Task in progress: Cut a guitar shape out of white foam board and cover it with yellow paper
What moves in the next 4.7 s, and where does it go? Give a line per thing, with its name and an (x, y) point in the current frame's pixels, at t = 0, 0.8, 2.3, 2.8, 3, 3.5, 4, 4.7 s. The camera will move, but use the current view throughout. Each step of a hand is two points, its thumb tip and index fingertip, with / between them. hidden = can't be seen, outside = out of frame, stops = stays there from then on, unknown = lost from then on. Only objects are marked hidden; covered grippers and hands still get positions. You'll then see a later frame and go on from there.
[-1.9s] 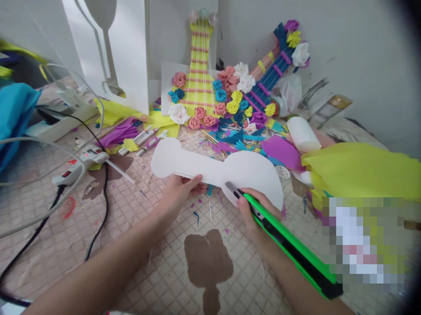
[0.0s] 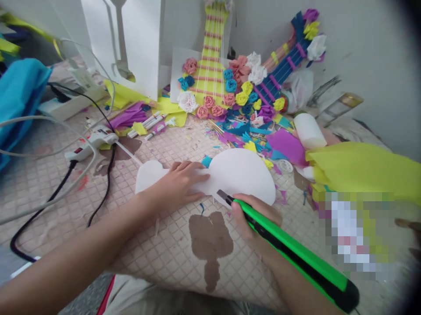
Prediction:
white guitar-shaped foam board cutout: (212, 180) (210, 180) (212, 180) (217, 172) (223, 178) (216, 208) (214, 199) (215, 199)
green and black utility knife: (286, 248) (265, 245) (266, 253) (331, 253) (335, 248) (347, 236) (332, 234) (332, 237)
left hand: (204, 197)/(210, 180) (204, 196)/(210, 181) (203, 198)/(210, 180) (199, 189)/(210, 168) (201, 194)/(214, 177) (200, 197)/(205, 203) (202, 183)/(203, 185) (204, 179)/(202, 184)
right hand: (236, 204)/(234, 199) (226, 206)/(222, 200) (227, 208)/(225, 201) (295, 224)/(291, 207) unknown

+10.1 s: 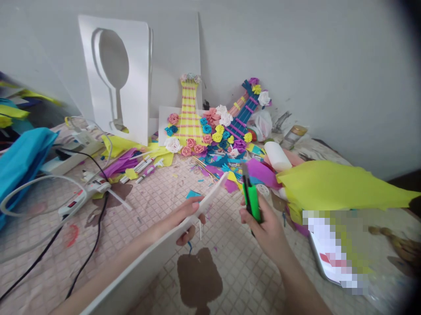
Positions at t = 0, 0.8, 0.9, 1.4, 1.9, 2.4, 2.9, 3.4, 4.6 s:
white guitar-shaped foam board cutout: hidden (176, 244) (176, 245) (173, 248) (174, 248) (173, 250) (170, 250) (164, 243) (165, 267)
green and black utility knife: (251, 199) (239, 205) (240, 205) (242, 204) (243, 204) (242, 203) (259, 198) (262, 215) (268, 225)
right hand: (244, 209)/(241, 200) (242, 212)/(237, 197) (243, 212)/(237, 197) (244, 212)/(239, 196) (246, 211)/(241, 197) (246, 210)/(242, 196) (259, 203)/(252, 203) (265, 196)/(251, 208) (268, 208)/(265, 232)

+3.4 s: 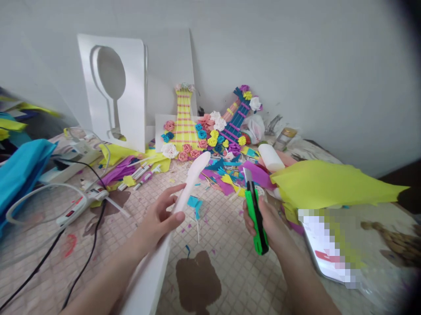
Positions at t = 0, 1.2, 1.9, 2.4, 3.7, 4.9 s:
white guitar-shaped foam board cutout: (161, 245) (162, 268) (160, 276) (157, 280) stops
green and black utility knife: (255, 214) (260, 223) (257, 228) (257, 229) (243, 229) (243, 218)
left hand: (187, 212)/(187, 189) (195, 235)/(197, 202) (190, 245)/(194, 209) (188, 248)/(194, 213) (192, 257)/(196, 221) (191, 251)/(194, 219)
right hand: (257, 196)/(245, 208) (259, 207)/(258, 231) (255, 213)/(255, 234) (254, 216)/(257, 238) (246, 229)/(251, 245) (241, 222)/(251, 237)

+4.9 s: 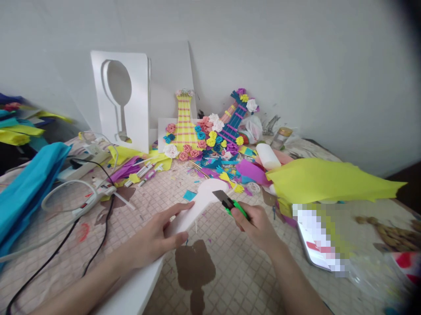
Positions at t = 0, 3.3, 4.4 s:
white guitar-shaped foam board cutout: (158, 255) hidden (131, 249)
green and black utility knife: (234, 207) (268, 215) (257, 212)
right hand: (231, 210)/(241, 224) (267, 195)/(256, 187) (248, 224)/(242, 199)

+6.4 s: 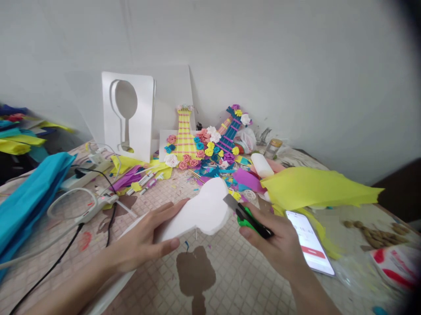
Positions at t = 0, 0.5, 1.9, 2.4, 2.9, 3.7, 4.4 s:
white guitar-shaped foam board cutout: (141, 254) (141, 253) (134, 262) (138, 261) (159, 242) (185, 247) (186, 245)
green and black utility knife: (247, 218) (245, 224) (251, 234) (247, 257) (249, 237) (232, 208) (244, 208)
left hand: (178, 241)/(185, 201) (178, 238)/(183, 200) (178, 241)/(182, 201) (179, 234)/(188, 206) (157, 186)/(187, 204) (190, 212)/(209, 224) (196, 206)/(203, 196)
right hand: (240, 230)/(235, 209) (240, 235)/(236, 215) (243, 244)/(241, 224) (240, 270)/(235, 240) (235, 213)/(233, 214) (222, 196)/(221, 188) (233, 199)/(232, 189)

